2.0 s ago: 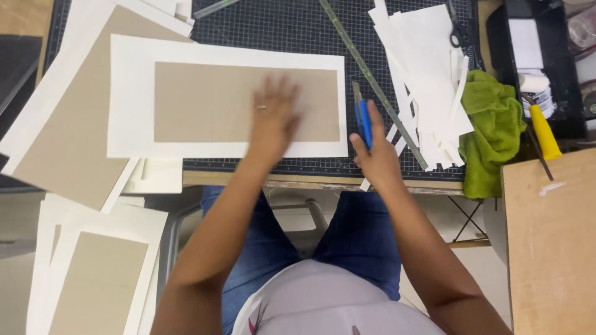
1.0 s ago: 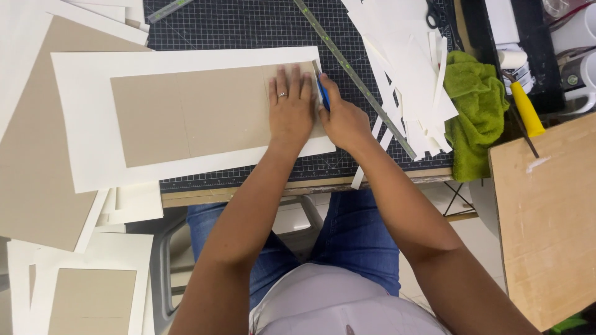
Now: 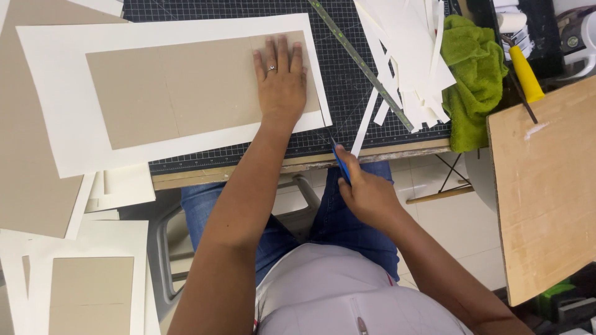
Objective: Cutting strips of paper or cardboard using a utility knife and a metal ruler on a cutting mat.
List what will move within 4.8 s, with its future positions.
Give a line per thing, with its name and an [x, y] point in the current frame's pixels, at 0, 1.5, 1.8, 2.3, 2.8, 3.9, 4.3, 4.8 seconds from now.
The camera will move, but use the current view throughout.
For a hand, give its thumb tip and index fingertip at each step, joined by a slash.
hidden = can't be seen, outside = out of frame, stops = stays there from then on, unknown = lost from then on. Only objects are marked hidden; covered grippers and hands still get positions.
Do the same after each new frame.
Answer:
tan cardboard panel on white paper: [200, 87] [248, 45] [253, 35] [241, 38] [244, 46] stops
blue utility knife: [341, 163] [329, 71] [292, 89] [238, 150] [232, 149] [262, 153] [234, 146] [233, 147]
short narrow white paper strip: hidden hidden hidden [204, 118] [204, 116] [196, 114] [186, 107] [189, 105]
left hand: [305, 69]/[297, 42] outside outside [197, 100]/[187, 75] [199, 99]/[189, 76] [198, 122]/[193, 105] [192, 107]/[187, 92] [195, 106]/[190, 90]
right hand: [341, 182]/[339, 147] [308, 98]/[322, 83] [270, 103]/[284, 94] [242, 165]/[225, 131] [239, 167]/[221, 132] [269, 177]/[254, 138] [239, 159]/[221, 129] [245, 162]/[220, 129]

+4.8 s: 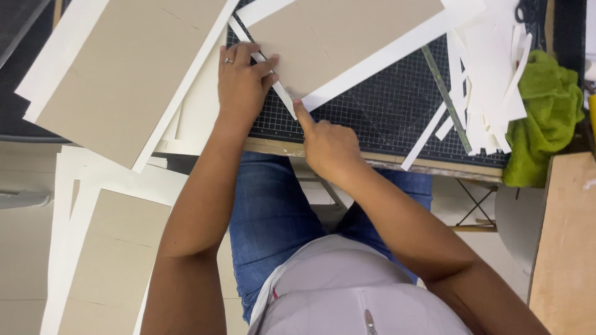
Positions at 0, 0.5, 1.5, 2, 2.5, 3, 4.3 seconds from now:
tan cardboard panel on white paper: [343, 28] [343, 28] [353, 27] [301, 57] [249, 68] stops
blue utility knife: [304, 121] [339, 118] [453, 45] [468, 57] [389, 58] [363, 43] [380, 151]
short narrow white paper strip: [270, 73] [270, 99] hidden hidden hidden hidden hidden
left hand: [274, 74]/[276, 59] [271, 87]/[279, 82] [297, 12]/outside [231, 25]/[224, 21] [321, 57]/[326, 28] [343, 54]/[338, 30] [344, 61]/[340, 34]
right hand: [312, 138]/[297, 102] [327, 147]/[338, 126] [433, 58]/[449, 57] [447, 77]/[467, 69] [384, 79]/[395, 48] [364, 63]/[368, 32] [381, 174]/[383, 141]

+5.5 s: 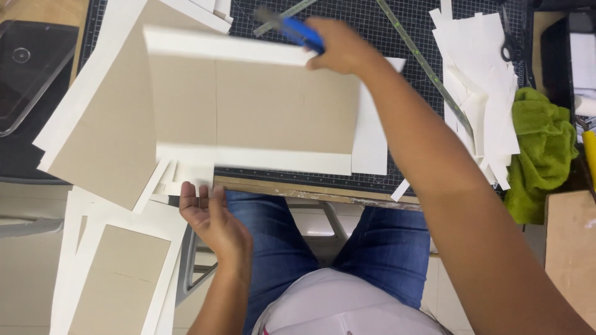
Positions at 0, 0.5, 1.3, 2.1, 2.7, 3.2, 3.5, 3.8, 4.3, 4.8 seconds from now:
tan cardboard panel on white paper: [253, 105] [368, 47] [342, 68] [339, 77] [344, 78] [354, 69] [363, 67] [357, 76] [336, 93] [324, 93]
blue utility knife: [298, 33] [413, 95] [304, 158] [318, 185] [332, 188] [528, 155] [566, 124] [508, 93] [448, 57] [455, 29]
L-shaped metal ruler: [421, 60] [421, 60] [421, 60] [421, 60] [421, 60] [421, 60] [421, 60] [421, 60] [441, 44] [454, 16]
wide white paper offcut: [372, 121] [297, 135] [257, 111] [259, 110] [273, 159] [475, 90] [508, 73] [516, 71] [508, 62] [508, 62]
left hand: [216, 191]/[187, 187] [292, 154]/[283, 136] [282, 113]/[281, 90] [282, 112]/[282, 88] [302, 174]/[294, 145] [303, 90]/[294, 59] [314, 82]/[296, 48] [309, 121]/[293, 94] [351, 135]/[350, 101] [373, 102]/[370, 64]
right hand: [308, 68]/[302, 40] [381, 105]/[398, 99] [305, 172]/[299, 139] [324, 204]/[313, 169] [308, 204]/[328, 195] [490, 142]/[527, 147] [539, 114]/[584, 126] [481, 105]/[505, 99] [433, 90]/[449, 66] [443, 63]/[457, 39]

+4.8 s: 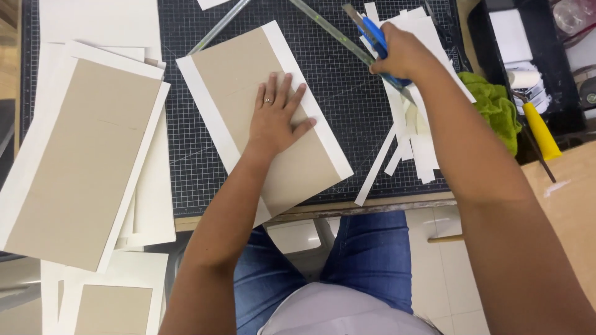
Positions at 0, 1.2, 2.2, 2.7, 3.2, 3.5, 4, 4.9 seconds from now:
tan cardboard panel on white paper: [264, 121] [263, 122] [260, 122] [258, 121] [259, 122] [258, 122] [256, 124] [248, 137]
blue utility knife: [374, 39] [336, 143] [287, 49] [283, 54] [309, 123] [335, 187] [354, 167] [398, 189]
L-shaped metal ruler: [345, 41] [305, 131] [302, 124] [304, 128] [304, 124] [306, 126] [305, 129] [322, 119]
left hand: [314, 121]/[304, 84] [306, 101]/[290, 67] [301, 109]/[285, 75] [300, 113]/[285, 76] [298, 112]/[284, 73] [299, 110]/[286, 74] [297, 112]/[285, 76] [287, 216]/[282, 199]
right hand: [371, 72]/[379, 47] [324, 172]/[334, 156] [289, 58]/[285, 37] [287, 62]/[282, 42] [313, 137]/[310, 113] [339, 203]/[336, 177] [352, 182]/[352, 151] [375, 206]/[394, 193]

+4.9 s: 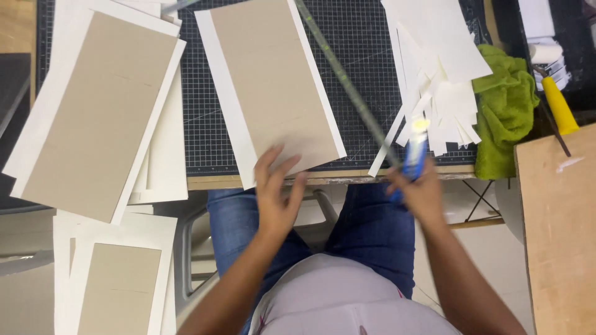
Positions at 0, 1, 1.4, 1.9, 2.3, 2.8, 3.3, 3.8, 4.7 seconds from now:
tan cardboard panel on white paper: [270, 88] [240, 122] [253, 87] [286, 72] [278, 78] [278, 80] [276, 79] [271, 72] [271, 83]
blue utility knife: [413, 156] [427, 120] [428, 110] [448, 97] [470, 69] [417, 123] [365, 167] [376, 152] [302, 8]
L-shaped metal ruler: [343, 76] [358, 50] [356, 54] [373, 52] [383, 34] [343, 60] [318, 73] [316, 88] [316, 86]
left hand: [303, 174]/[299, 156] [208, 185]/[195, 177] [178, 51]/[181, 22] [339, 93]/[335, 66] [321, 110]/[323, 85] [323, 106]/[315, 60] [330, 73]/[316, 36] [324, 79]/[308, 39] [319, 88]/[304, 45]
right hand: [388, 173]/[407, 161] [414, 133]/[434, 125] [417, 134]/[435, 122] [434, 115]/[451, 104] [455, 95]/[467, 79] [399, 148]/[417, 129] [349, 180]/[359, 177] [353, 163]/[374, 161] [304, 22]/outside

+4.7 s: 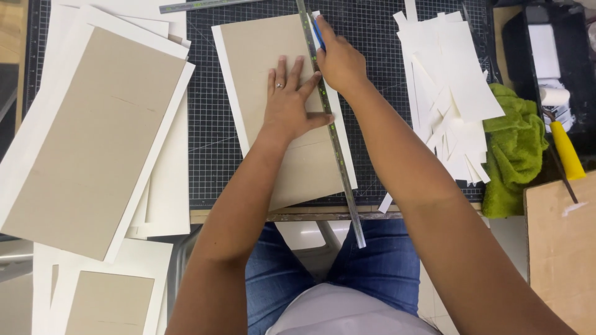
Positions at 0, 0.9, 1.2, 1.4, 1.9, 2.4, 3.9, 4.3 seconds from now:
blue utility knife: [319, 35] [329, 95] [349, 166] [359, 205] [362, 143] [376, 126] [375, 217] [364, 132]
long narrow white paper strip: hidden hidden hidden [337, 108] [337, 108] [337, 108] [337, 108] [355, 94]
right hand: [320, 49]/[321, 16] [330, 110]/[332, 79] [350, 181]/[352, 149] [361, 224]/[362, 191] [360, 161]/[365, 127] [371, 139]/[378, 108] [379, 236]/[371, 201] [363, 148]/[367, 112]

